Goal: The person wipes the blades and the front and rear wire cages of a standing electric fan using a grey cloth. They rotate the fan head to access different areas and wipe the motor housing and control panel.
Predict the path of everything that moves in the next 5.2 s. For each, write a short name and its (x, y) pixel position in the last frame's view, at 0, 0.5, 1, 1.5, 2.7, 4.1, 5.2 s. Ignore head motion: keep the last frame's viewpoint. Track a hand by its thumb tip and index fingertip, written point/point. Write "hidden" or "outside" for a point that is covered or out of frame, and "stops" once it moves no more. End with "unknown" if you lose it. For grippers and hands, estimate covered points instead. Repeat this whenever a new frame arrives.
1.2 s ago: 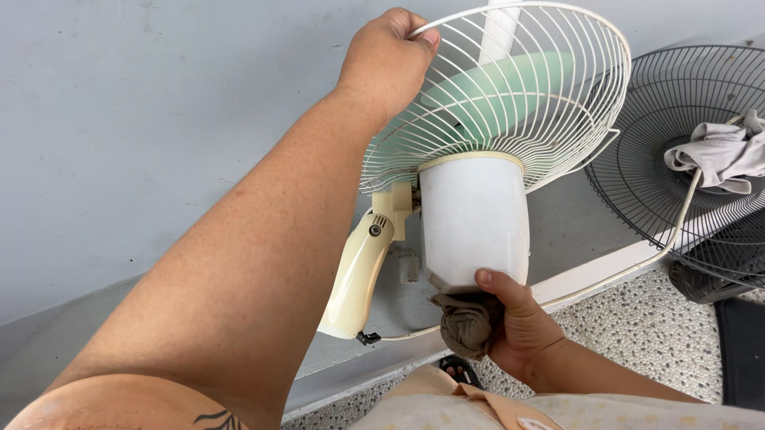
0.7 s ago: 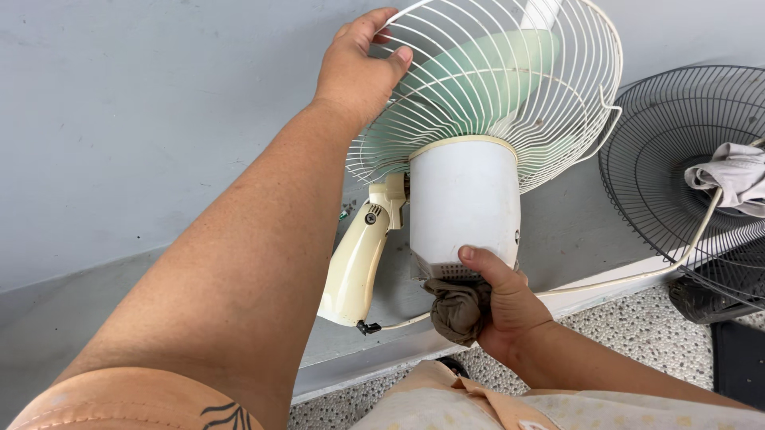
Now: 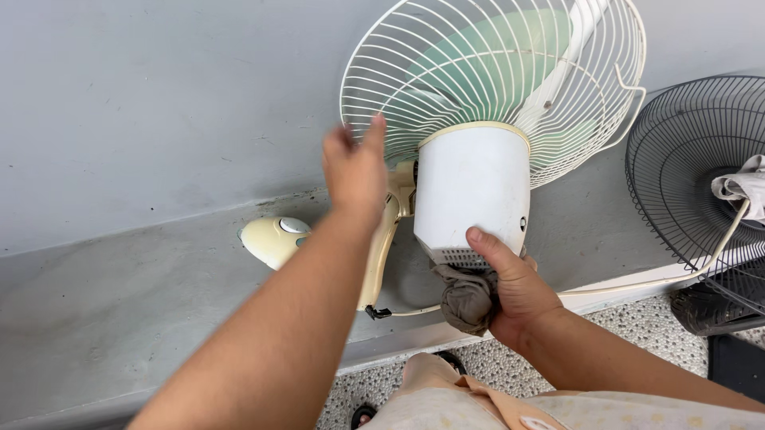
white electric fan with green blades: (473, 143) (478, 146) (467, 133) (452, 131) (416, 130) (437, 136) (442, 137)
grey cloth: (467, 299) (488, 302) (526, 299) (536, 255) (478, 94) (451, 119) (290, 147)
left hand: (385, 122)/(354, 128) (466, 207)/(448, 214) (472, 175)/(470, 193) (475, 201)/(383, 188) (466, 244)/(420, 145) (506, 250)/(414, 122) (527, 244)/(486, 160)
right hand: (473, 232)/(473, 237) (502, 221)/(472, 235) (528, 189)/(488, 218) (524, 187)/(499, 211) (476, 137)/(455, 121) (449, 128)/(452, 135) (327, 172)/(314, 159)

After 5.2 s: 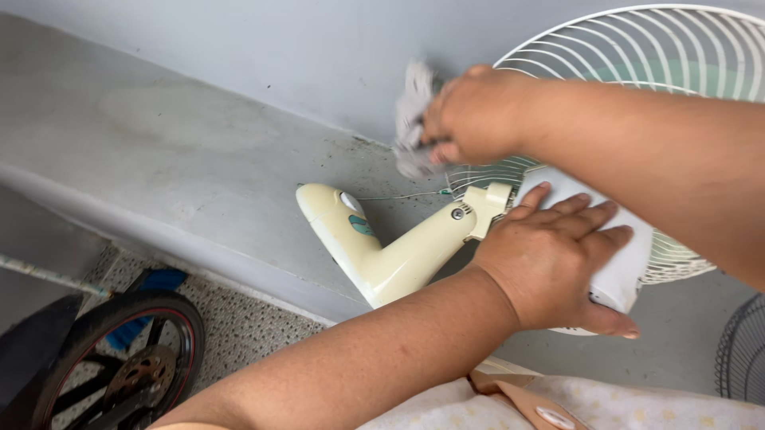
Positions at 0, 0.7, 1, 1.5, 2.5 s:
white electric fan with green blades: (586, 185) (581, 167) (578, 159) (584, 169) (585, 181)
grey cloth: (416, 119) (464, 141) (513, 81) (427, 130) (444, 123)
left hand: (625, 341)/(621, 231) (633, 324)/(624, 215) (635, 320)/(623, 213) (639, 325)/(630, 212) (629, 329)/(609, 222)
right hand: (440, 161)/(431, 141) (539, 169)/(523, 156) (479, 81)/(480, 81) (474, 164)/(474, 165) (471, 154)/(443, 133)

